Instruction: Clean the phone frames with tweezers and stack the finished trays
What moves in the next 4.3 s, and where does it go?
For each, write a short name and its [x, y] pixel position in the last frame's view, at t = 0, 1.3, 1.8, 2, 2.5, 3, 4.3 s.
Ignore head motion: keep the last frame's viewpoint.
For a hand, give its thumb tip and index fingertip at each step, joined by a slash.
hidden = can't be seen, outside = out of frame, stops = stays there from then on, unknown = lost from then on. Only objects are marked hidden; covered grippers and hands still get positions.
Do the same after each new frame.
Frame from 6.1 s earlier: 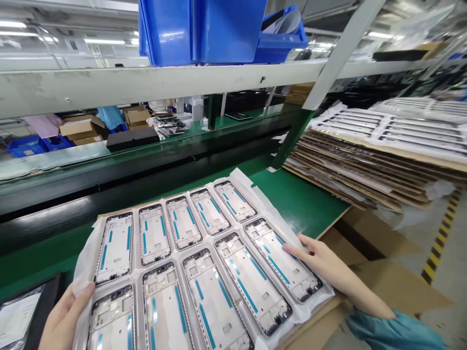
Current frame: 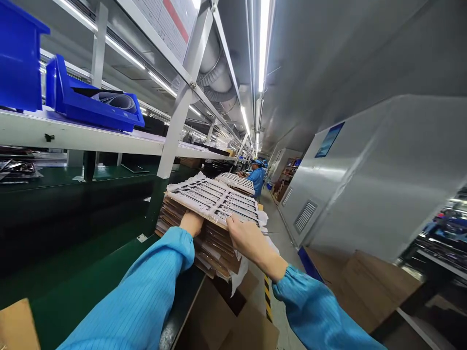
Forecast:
metal tweezers: hidden [185, 261] outside outside hidden hidden hidden
right hand: [227, 235]/[228, 226] [132, 298]/[127, 283] unknown

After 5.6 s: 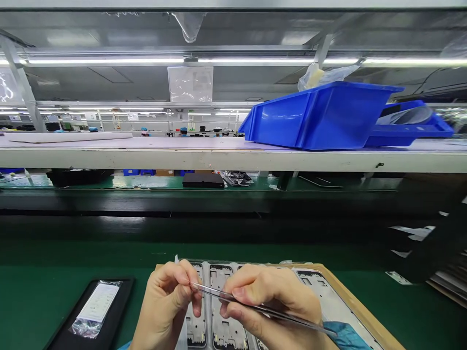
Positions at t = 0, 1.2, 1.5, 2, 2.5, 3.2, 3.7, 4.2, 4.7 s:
metal tweezers: [263, 309] [240, 262] [260, 250] [272, 251] [269, 261] [251, 294] [247, 315] [216, 288] [294, 299]
phone frame: [196, 313] [196, 313] [196, 313] [187, 309] [183, 286] [196, 288] [195, 281] [206, 282] [212, 280]
left hand: [190, 288]/[187, 293] [180, 264]/[177, 249] [194, 270]/[192, 258] [191, 291]/[192, 258] [176, 240]/[169, 228] [194, 261]/[199, 254] [196, 262]/[199, 261] [195, 262]/[196, 261] [189, 247]/[182, 244]
right hand: [227, 311]/[244, 315] [224, 262]/[234, 271] [247, 247]/[254, 259] [254, 246]/[258, 258] [243, 259]/[257, 271] [219, 283]/[216, 295] [225, 301]/[219, 306] [226, 293]/[229, 331] [266, 278]/[254, 274]

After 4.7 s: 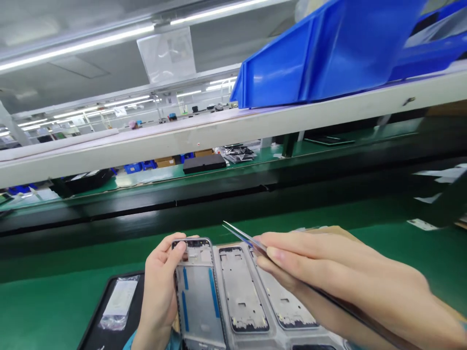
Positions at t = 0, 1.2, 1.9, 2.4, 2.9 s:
metal tweezers: [314, 289] [362, 281] [315, 284] [383, 311] hidden
phone frame: hidden [250, 309] outside stops
phone frame: [242, 288] [242, 288] [242, 288] [242, 288] [229, 305]
left hand: [189, 240]/[184, 236] [211, 254]/[209, 246] [235, 253]/[231, 241] unknown
right hand: [276, 268]/[262, 263] [295, 248]/[311, 260] [275, 261]/[275, 268] [342, 291]/[328, 295] unknown

